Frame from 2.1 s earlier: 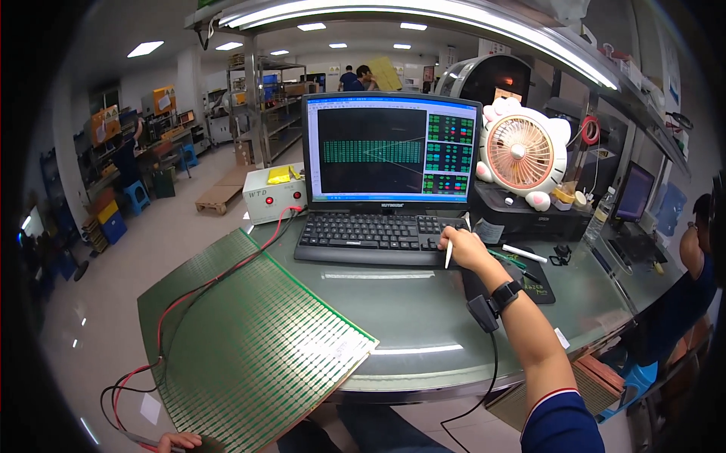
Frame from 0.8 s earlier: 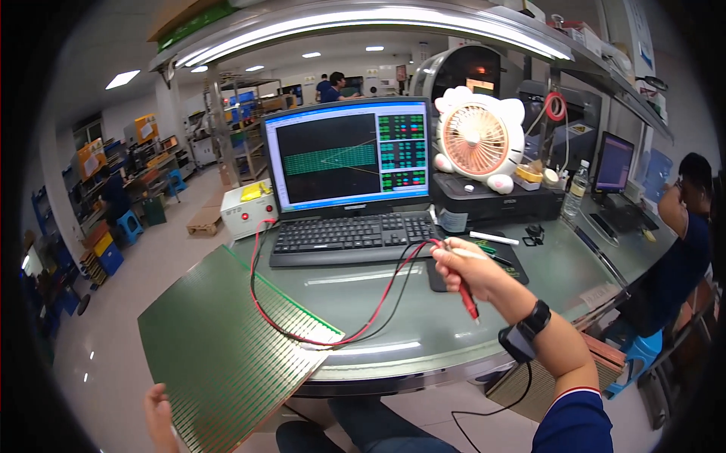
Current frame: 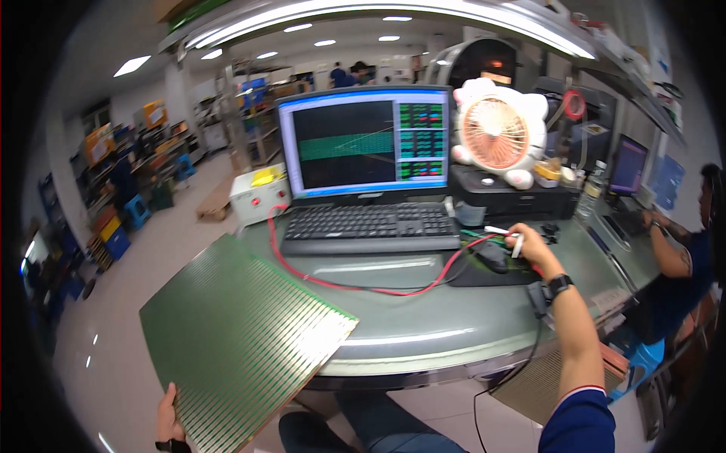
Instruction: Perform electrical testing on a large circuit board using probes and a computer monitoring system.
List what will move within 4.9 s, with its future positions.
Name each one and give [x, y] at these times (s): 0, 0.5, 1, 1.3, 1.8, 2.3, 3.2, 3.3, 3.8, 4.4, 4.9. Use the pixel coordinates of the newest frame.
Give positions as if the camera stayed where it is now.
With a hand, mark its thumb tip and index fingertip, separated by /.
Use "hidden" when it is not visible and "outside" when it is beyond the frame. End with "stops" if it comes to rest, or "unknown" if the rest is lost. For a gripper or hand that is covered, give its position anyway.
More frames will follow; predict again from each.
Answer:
large green circuit board: [236, 337] [244, 341] [252, 338] [250, 344] [222, 302] [314, 235] [583, 319] [568, 349] [548, 401] [545, 387] [546, 387]
red and black test probes with leads: [524, 251] [511, 241] [525, 249] [525, 259] stops
slim white pen tool: [518, 245] [531, 229] [549, 224] [556, 241] [581, 219] [702, 169] [676, 318] [656, 339] [584, 391] [584, 362] [588, 360]
left hand: [171, 382]/[183, 384] [180, 386]/[193, 384] [176, 370]/[185, 366] [179, 375]/[188, 373] [154, 395]/[160, 382] [203, 386]/[202, 362] [424, 373]/[432, 340] [402, 365]/[410, 337] unknown
right hand: [507, 240]/[508, 236] [521, 225]/[522, 223] [541, 215]/[542, 208] [545, 231]/[544, 226] [553, 179]/[541, 187] [656, 69]/[605, 9] [660, 294]/[666, 295] [643, 323]/[650, 323] [578, 384]/[587, 385] [576, 363]/[581, 363] [580, 360]/[584, 359]

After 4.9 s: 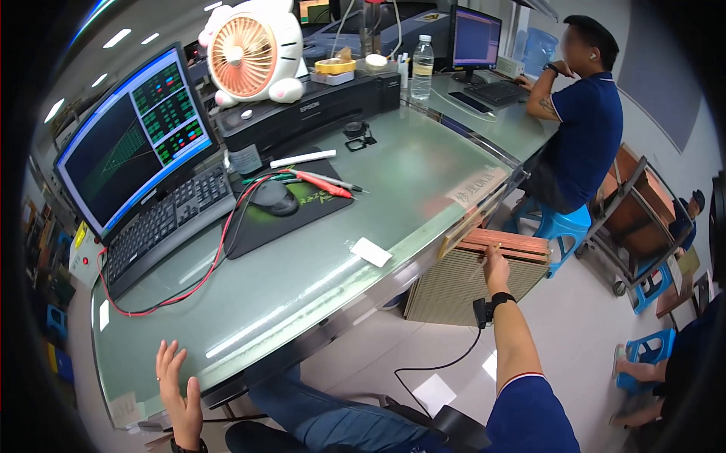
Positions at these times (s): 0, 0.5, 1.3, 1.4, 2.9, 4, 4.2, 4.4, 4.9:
large green circuit board: [465, 289] [445, 319] stops
slim white pen tool: [495, 254] [520, 231] [262, 359] [261, 358] [265, 359] [244, 356] [248, 342] [259, 333] [277, 328]
left hand: [193, 378]/[184, 356] [206, 403]/[195, 383] [201, 446]/[180, 432] [202, 447]/[180, 432] [190, 448]/[190, 445] unknown
right hand: [484, 257]/[488, 254] [520, 208]/[513, 205] [237, 336]/[234, 335] [238, 336]/[234, 335] [242, 335]/[238, 336] [214, 344]/[217, 341] [217, 331]/[220, 328] [226, 320]/[230, 318] [243, 315]/[248, 313]

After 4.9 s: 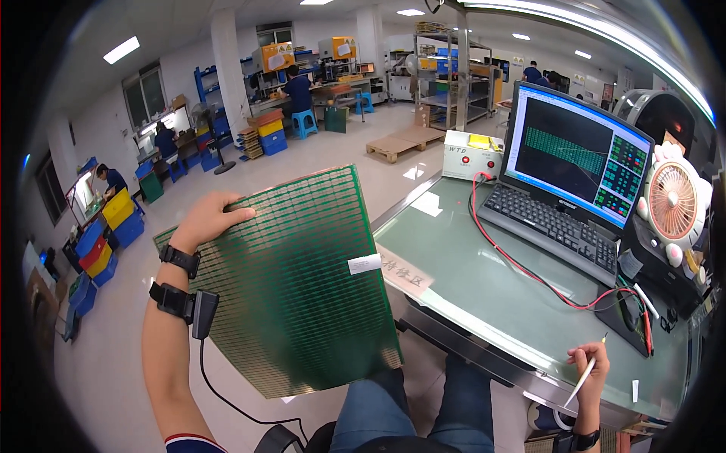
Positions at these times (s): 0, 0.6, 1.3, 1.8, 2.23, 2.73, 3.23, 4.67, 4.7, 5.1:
large green circuit board: [297, 289] [296, 284] [293, 274] [294, 273] [294, 273] [294, 274] [298, 276] [310, 283] stops
slim white pen tool: [584, 376] [629, 332] [607, 263] [609, 252] [606, 256] [610, 257] [561, 233] [500, 276] [496, 274] [468, 223]
left hand: [252, 213]/[243, 213] [247, 213]/[231, 213] [236, 215]/[229, 213] [236, 215]/[231, 211] [235, 216]/[227, 213] [240, 217]/[225, 215] [242, 217]/[220, 218] [274, 212]/[252, 210] [275, 211]/[252, 211] [282, 205]/[252, 204]
right hand: [580, 349]/[581, 351] [612, 303]/[605, 311] [604, 253]/[605, 255] [614, 244]/[615, 245] [606, 248]/[605, 249] [614, 251]/[614, 253] [554, 224]/[552, 228] [478, 266]/[478, 257] [473, 264]/[472, 254] [442, 209]/[445, 181]

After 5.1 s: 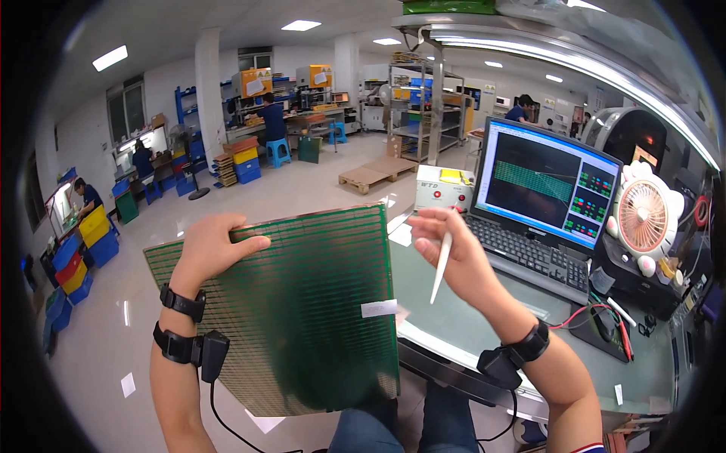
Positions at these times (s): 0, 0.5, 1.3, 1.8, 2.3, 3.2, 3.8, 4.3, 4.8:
large green circuit board: [301, 317] [298, 316] [372, 291] [423, 272] [469, 338] [420, 339] [439, 345] [484, 377] [486, 383]
red and black test probes with leads: [625, 336] [625, 336] [625, 336] [625, 336] [625, 336] [624, 333] [639, 285] [635, 255] [652, 286]
slim white pen tool: [442, 260] [396, 326] [475, 290] [566, 258] [594, 296] [618, 335] [627, 275] [618, 237] [650, 287]
left hand: [267, 244]/[237, 241] [241, 241]/[210, 242] [282, 280]/[277, 249] [276, 332]/[272, 314] [389, 423]/[403, 398] [334, 407]/[343, 397] [352, 411]/[362, 408] [406, 440]/[414, 422] outside/[421, 440]
right hand: [418, 248]/[421, 222] [374, 310]/[373, 303] [454, 265]/[443, 263] [542, 233]/[529, 231] [540, 233]/[536, 241] [617, 334]/[625, 333] [626, 281]/[633, 278] [619, 241]/[626, 240] [642, 290]/[652, 284]

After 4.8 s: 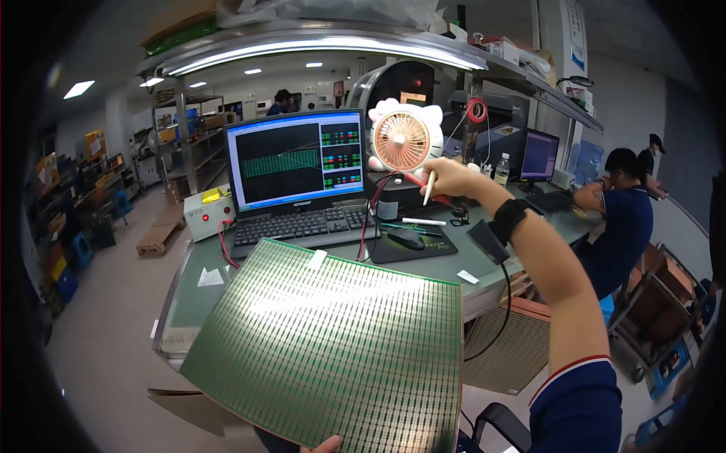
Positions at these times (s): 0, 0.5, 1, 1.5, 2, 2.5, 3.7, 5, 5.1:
large green circuit board: [335, 345] [340, 351] [326, 346] [320, 335] [330, 324] [353, 348] stops
red and black test probes with leads: [424, 185] [358, 174] [365, 185] [440, 175] [427, 153] [308, 175] [253, 216] [263, 258] [253, 263]
slim white pen tool: [430, 187] [381, 177] [337, 194] [392, 170] [381, 158] [354, 195] [332, 241] [313, 293] [318, 281]
left hand: [341, 441]/[334, 424] [342, 452]/[342, 441] [278, 438]/[293, 433] [283, 426]/[288, 417] [300, 430]/[308, 424] [325, 440]/[337, 432] [247, 352]/[261, 358] [281, 296]/[286, 296] [269, 293]/[272, 290]
right hand: [422, 194]/[431, 184] [370, 183]/[378, 176] [333, 196]/[339, 190] [385, 177]/[392, 170] [378, 161]/[382, 160] [330, 193]/[342, 190] [303, 239]/[317, 230] [287, 280]/[288, 277] [295, 270]/[296, 267]

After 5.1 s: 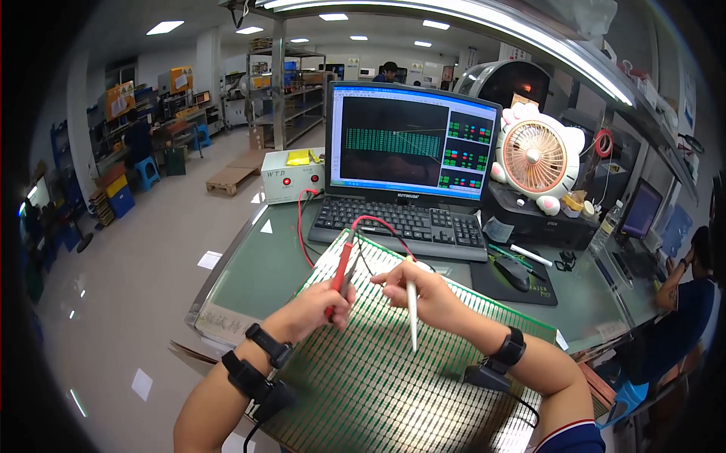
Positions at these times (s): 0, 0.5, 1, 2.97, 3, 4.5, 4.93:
red and black test probes with leads: [340, 281] [346, 261] [325, 229] [319, 262] stops
slim white pen tool: [412, 310] [455, 274] [455, 290] [512, 271] [511, 271] [511, 277] [511, 278]
left hand: [345, 305]/[349, 302] [348, 286]/[361, 278] [333, 233]/[337, 254] [327, 259]/[332, 269] stops
right hand: [388, 289]/[389, 283] [433, 260]/[434, 260] [438, 281]/[439, 269] [501, 260]/[508, 254] [502, 262]/[509, 255] [505, 278]/[508, 260] [505, 279]/[508, 261]

